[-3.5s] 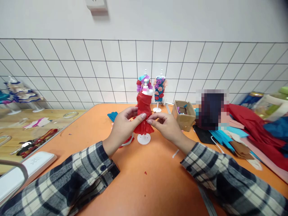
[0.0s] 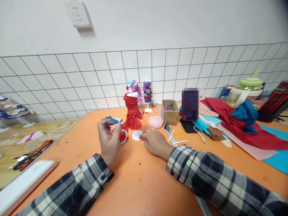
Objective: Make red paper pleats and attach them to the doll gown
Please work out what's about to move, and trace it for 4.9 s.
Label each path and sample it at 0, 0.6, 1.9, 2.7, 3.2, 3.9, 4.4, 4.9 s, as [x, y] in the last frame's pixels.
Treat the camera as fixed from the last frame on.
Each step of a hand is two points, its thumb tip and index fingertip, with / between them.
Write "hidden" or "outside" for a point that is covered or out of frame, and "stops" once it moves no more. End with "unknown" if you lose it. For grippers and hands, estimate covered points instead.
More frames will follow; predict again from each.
doll mannequin in red paper gown: [134, 112] [132, 114] [132, 120] [132, 120] [132, 120] [132, 120] [131, 119] [130, 119]
fan-shaped red paper pleat: [135, 124] [124, 125] [130, 134] [129, 134] [130, 134] [130, 134] [127, 133] [126, 132]
left hand: [118, 124]/[114, 123] [133, 148]/[137, 142] [135, 140]/[133, 140] [134, 140]/[134, 141] [133, 140]/[134, 140] [136, 139]/[134, 142] [136, 139]/[136, 141] [135, 139]/[137, 139]
right hand: [146, 139]/[141, 139] [140, 150]/[139, 148] [133, 130]/[138, 127] [132, 132]/[134, 130] [134, 131]/[136, 132] [133, 129]/[134, 131] [139, 127]/[140, 130] [138, 129]/[138, 131]

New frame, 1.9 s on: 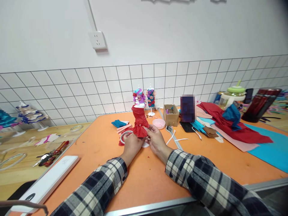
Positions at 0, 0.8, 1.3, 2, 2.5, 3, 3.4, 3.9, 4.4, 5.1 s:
doll mannequin in red paper gown: [141, 121] [141, 121] [141, 121] [141, 121] [140, 120] [139, 120] [138, 120] [140, 121] [133, 122] [134, 120]
fan-shaped red paper pleat: [140, 131] [140, 132] [140, 131] [140, 132] [138, 131] [136, 130] [134, 129] [135, 130] [138, 133] [141, 125]
right hand: [144, 127]/[147, 126] [143, 129]/[144, 128] [145, 128]/[146, 130] [144, 127]/[144, 129] [149, 125]/[149, 128] [148, 127]/[147, 129] [152, 126]/[150, 127] [148, 128]/[147, 126] [150, 132]/[147, 128] [145, 138]/[140, 136]

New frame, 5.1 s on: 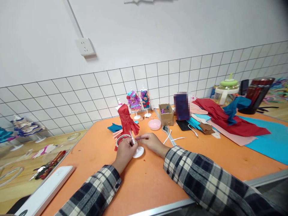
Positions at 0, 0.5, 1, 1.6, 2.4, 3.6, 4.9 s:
doll mannequin in red paper gown: [128, 124] [126, 127] [131, 129] [137, 124] [131, 123] [135, 118] [135, 118]
fan-shaped red paper pleat: [135, 128] [133, 131] [137, 137] [140, 135] [139, 132] [140, 122] [140, 122]
small flat red paper piece: hidden hidden hidden hidden hidden [137, 158] [142, 147]
left hand: [135, 142]/[133, 147] [138, 141]/[134, 147] [137, 144]/[137, 146] [140, 144]/[139, 145] [123, 150]/[125, 148] [126, 150]/[130, 147] [140, 154]/[142, 151]
right hand: [140, 141]/[135, 140] [140, 141]/[135, 138] [140, 143]/[137, 142] [141, 137]/[140, 134] [142, 145]/[145, 147] [144, 153]/[141, 155] [147, 153]/[143, 153]

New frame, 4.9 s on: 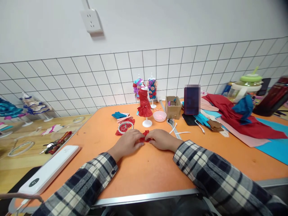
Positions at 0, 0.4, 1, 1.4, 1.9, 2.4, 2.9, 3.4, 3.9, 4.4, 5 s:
small flat red paper piece: [145, 136] [142, 134] [141, 135] [141, 136] [145, 137] [156, 138] [169, 139] [171, 133] [148, 141] [145, 141] [138, 151]
short white adhesive tape strip: [184, 133] [184, 133] [184, 133] [180, 134] [153, 142] [154, 140] [140, 135] [147, 133] [153, 131] [148, 123] [136, 119]
left hand: [143, 143]/[145, 140] [141, 141]/[142, 138] [135, 132]/[138, 130] [137, 133]/[140, 131] [152, 142]/[152, 143] [151, 141]/[151, 136] [144, 133]/[146, 135] [177, 162]/[180, 137] [151, 150]/[154, 131] [149, 141]/[149, 126] [134, 127]/[137, 118]
right hand: [150, 142]/[145, 142] [147, 148]/[146, 148] [182, 126]/[181, 127] [184, 134]/[185, 135] [154, 141]/[153, 142] [154, 140]/[154, 141] [166, 126]/[163, 127] [177, 128]/[179, 128] [175, 131]/[177, 127] [173, 121]/[175, 121] [140, 154]/[140, 150]

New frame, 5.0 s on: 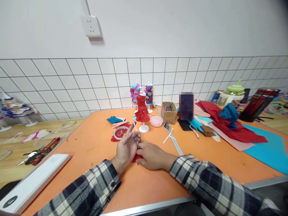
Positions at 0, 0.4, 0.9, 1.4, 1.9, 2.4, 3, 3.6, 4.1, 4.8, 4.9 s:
short white adhesive tape strip: [135, 125] [144, 132] [147, 133] [158, 127] [149, 139] [147, 138] [149, 137] [148, 138] stops
left hand: [133, 132]/[135, 123] [131, 129]/[145, 129] [135, 130]/[147, 133] [150, 141]/[152, 143] [149, 140]/[150, 143] [147, 138]/[148, 140] [147, 138]/[150, 139] [148, 139]/[148, 140] stops
right hand: [138, 162]/[138, 157] [150, 137]/[146, 135] [150, 138]/[149, 139] [156, 129]/[156, 131] [151, 138]/[149, 140] [150, 139]/[150, 138] [150, 136]/[149, 137] [154, 133]/[150, 128] [151, 139]/[149, 140] stops

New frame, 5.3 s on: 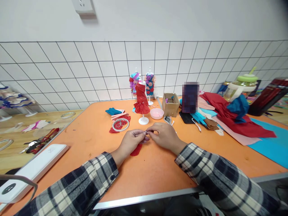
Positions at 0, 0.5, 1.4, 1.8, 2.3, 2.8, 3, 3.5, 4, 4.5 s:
short white adhesive tape strip: [146, 133] [148, 135] [153, 129] [169, 104] hidden hidden hidden hidden hidden hidden
left hand: [149, 133]/[148, 136] [150, 137]/[148, 138] [149, 137]/[146, 138] [149, 139]/[148, 139] [150, 141]/[150, 141] [144, 138]/[145, 139] [144, 137]/[145, 138] [143, 133]/[145, 136] [146, 133]/[145, 138] [143, 128]/[144, 138]
right hand: [149, 132]/[147, 133] [151, 133]/[149, 134] [157, 128]/[155, 129] [173, 104]/[172, 104] [177, 103]/[174, 99] [154, 138]/[142, 132] [151, 136]/[144, 133] [146, 134]/[146, 133] [150, 135]/[151, 135] [153, 129]/[152, 124]

